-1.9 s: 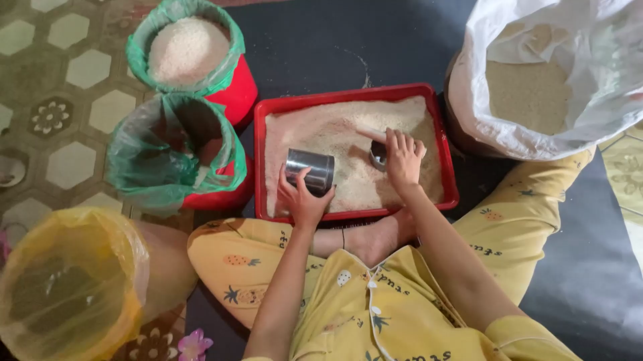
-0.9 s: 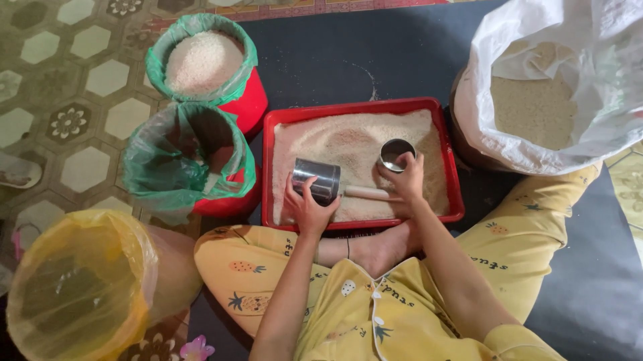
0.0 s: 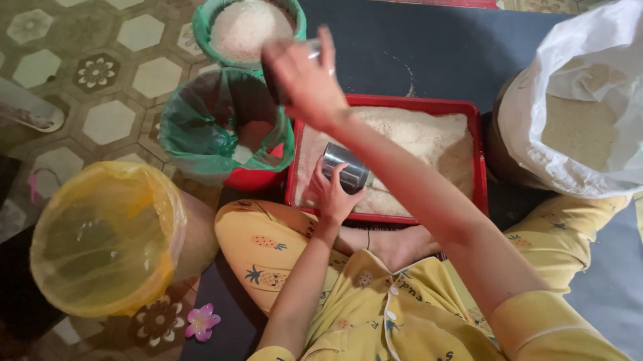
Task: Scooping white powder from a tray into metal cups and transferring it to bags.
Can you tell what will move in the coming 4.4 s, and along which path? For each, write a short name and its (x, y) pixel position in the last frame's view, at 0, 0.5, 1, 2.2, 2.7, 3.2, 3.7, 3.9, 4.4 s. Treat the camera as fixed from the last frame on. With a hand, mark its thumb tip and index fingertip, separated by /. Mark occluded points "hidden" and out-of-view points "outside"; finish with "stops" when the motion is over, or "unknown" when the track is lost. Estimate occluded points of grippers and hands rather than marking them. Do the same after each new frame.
large shiny steel cup: (346, 166) (347, 182) (343, 172) (379, 148) (350, 148) (372, 142) (414, 133) (417, 133) (370, 138)
small dark metal cup: (289, 68) (269, 84) (276, 85) (429, 167) (457, 152) (416, 161) (441, 159) stops
white leveling stick: (380, 187) (380, 187) (380, 187) (380, 187) (380, 187) (380, 187) (380, 187) (407, 190) (430, 174)
left hand: (365, 188)/(346, 165) (366, 189)/(338, 159) (365, 189)/(345, 164) (397, 156)/(368, 141) (341, 138)/(318, 142) (386, 148)/(353, 131) (419, 168)/(431, 139) (419, 167)/(434, 141) (394, 161)/(371, 131)
right hand: (292, 106)/(267, 45) (258, 112)/(229, 110) (283, 113)/(282, 90) (428, 172)/(430, 182) (433, 164)/(441, 167) (393, 184)/(399, 180) (415, 192)/(427, 184) (409, 199)/(416, 189) (428, 189)/(431, 176)

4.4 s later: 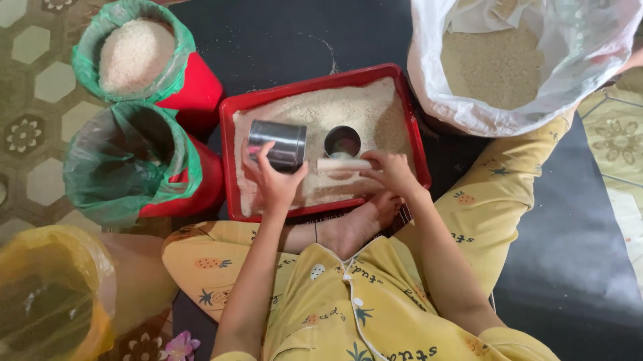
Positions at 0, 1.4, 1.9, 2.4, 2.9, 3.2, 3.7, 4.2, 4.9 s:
large shiny steel cup: (277, 144) (276, 177) (276, 175) (277, 177) (277, 180) (278, 177) (273, 171) (306, 163) (272, 143)
small dark metal cup: (343, 144) (338, 151) (316, 152) (133, 113) (126, 110) (181, 127) (378, 159) (348, 168) (358, 158)
white leveling stick: (348, 164) (358, 152) stops
left hand: (311, 160)/(275, 138) (306, 191)/(273, 174) (305, 190)/(273, 172) (304, 190)/(273, 175) (305, 190)/(274, 174) (304, 189)/(275, 175) (302, 180)/(269, 165) (324, 166)/(289, 156) (291, 143)/(244, 137)
right hand: (360, 174)/(362, 160) (328, 167)/(361, 128) (317, 157)/(354, 115) (182, 120)/(109, 75) (129, 141)/(104, 144) (219, 146)/(197, 116) (395, 158)/(402, 166) (364, 163)/(370, 164) (355, 171)/(366, 172)

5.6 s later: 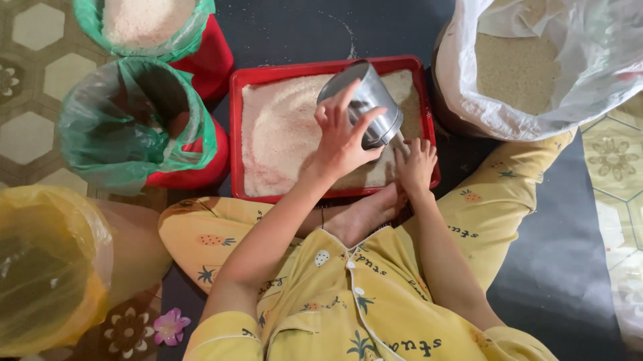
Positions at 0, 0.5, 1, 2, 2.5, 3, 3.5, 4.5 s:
large shiny steel cup: (362, 102) (325, 111) (295, 146) (293, 147) (295, 148) (295, 148) (295, 159) (297, 140)
small dark metal cup: (374, 143) (374, 143) (374, 143) (373, 141) (378, 98) (190, 11) (129, 43) (375, 138)
white leveling stick: (401, 140) (393, 128) (386, 121) (392, 131) stops
left hand: (379, 140)/(384, 106) (350, 139)/(348, 114) (319, 169)/(290, 141) (316, 168)/(287, 142) (318, 169)/(290, 143) (318, 168)/(288, 143) (320, 166)/(285, 144) (323, 155)/(298, 130)
right hand: (394, 152)/(406, 144) (396, 151)/(407, 142) (394, 142)/(403, 133) (357, 162)/(389, 118) (361, 102)/(421, 72) (144, 41)/(98, 25) (135, 88)/(112, 88) (384, 139)/(390, 149)

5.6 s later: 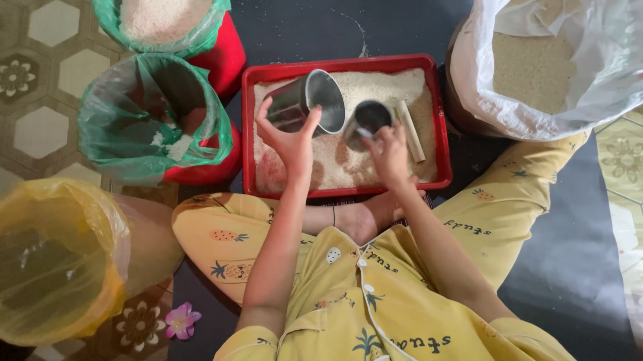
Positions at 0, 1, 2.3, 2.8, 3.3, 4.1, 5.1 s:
large shiny steel cup: (306, 102) (337, 97) (293, 145) (289, 147) (289, 147) (285, 150) (291, 161)
small dark metal cup: (368, 123) (351, 137) (351, 137) (351, 137) (351, 137) (349, 124) (202, 85)
white leveling stick: (411, 130) (409, 118) (405, 117) (347, 118) (383, 151) (395, 149) (395, 149)
left hand: (323, 103)/(272, 96) (358, 131)/(338, 93) (322, 161)/(293, 138) stops
right hand: (362, 139)/(376, 138) (390, 139)/(410, 126) (410, 135)/(426, 127) (368, 131)/(366, 114) (389, 155)/(385, 126) (342, 123)/(363, 98) (165, 105)/(146, 93)

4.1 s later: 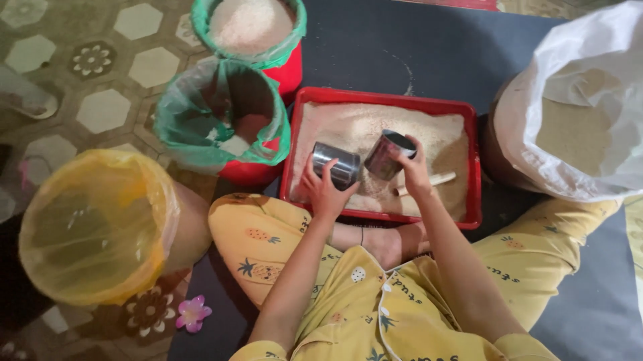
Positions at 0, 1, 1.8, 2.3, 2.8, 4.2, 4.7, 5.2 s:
large shiny steel cup: (336, 164) (335, 176) (332, 167) (334, 167) (334, 167) (334, 167) (339, 166) (348, 146)
small dark metal cup: (389, 154) (277, 96) (334, 112) (397, 167) (415, 159) (415, 159) (403, 169) (418, 155)
red bucket with green bag liner, nearly empty: (222, 118) (222, 118) (222, 118) (214, 123) (225, 118) (206, 132) (222, 130) (222, 130)
left hand: (360, 184)/(337, 160) (360, 183)/(332, 160) (351, 178)/(324, 158) (256, 166)/(254, 162) (266, 167)/(274, 179) (243, 192)/(227, 198) (354, 191)/(326, 154) (364, 168)/(336, 137)
right hand: (384, 152)/(405, 134) (243, 107)/(231, 94) (326, 135)/(338, 94) (388, 182)/(410, 155) (474, 217)/(496, 189) outside (396, 186)/(404, 176) (419, 166)/(427, 171)

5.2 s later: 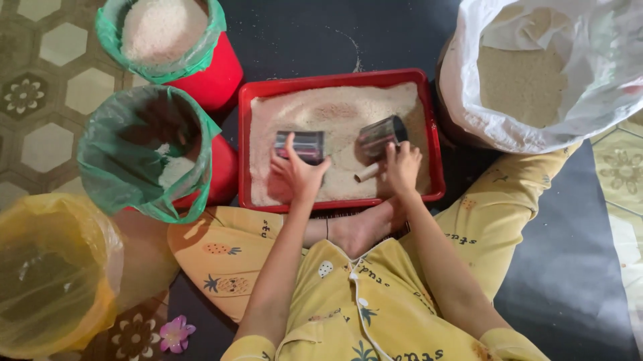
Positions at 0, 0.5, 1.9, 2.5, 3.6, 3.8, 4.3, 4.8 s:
large shiny steel cup: (299, 146) (311, 135) (289, 157) (295, 160) (294, 162) (294, 161) (301, 165) (301, 162)
small dark metal cup: (382, 136) (368, 131) (353, 145) (353, 145) (359, 143) (378, 147) (377, 157) (375, 156)
white leveling stick: (374, 170) (374, 170) (403, 152) (340, 143) (399, 167) (399, 167) hidden hidden
left hand: (329, 159)/(291, 134) (307, 133)/(280, 143) (317, 171)/(296, 148) (320, 175)/(295, 149) (322, 177)/(295, 151) stops
right hand: (387, 145)/(397, 148) (373, 149)/(379, 151) (407, 158)/(409, 145) (355, 150)/(352, 136) (347, 164)/(369, 157) (366, 169)/(390, 163) (357, 178)/(398, 137) (358, 178)/(390, 138)

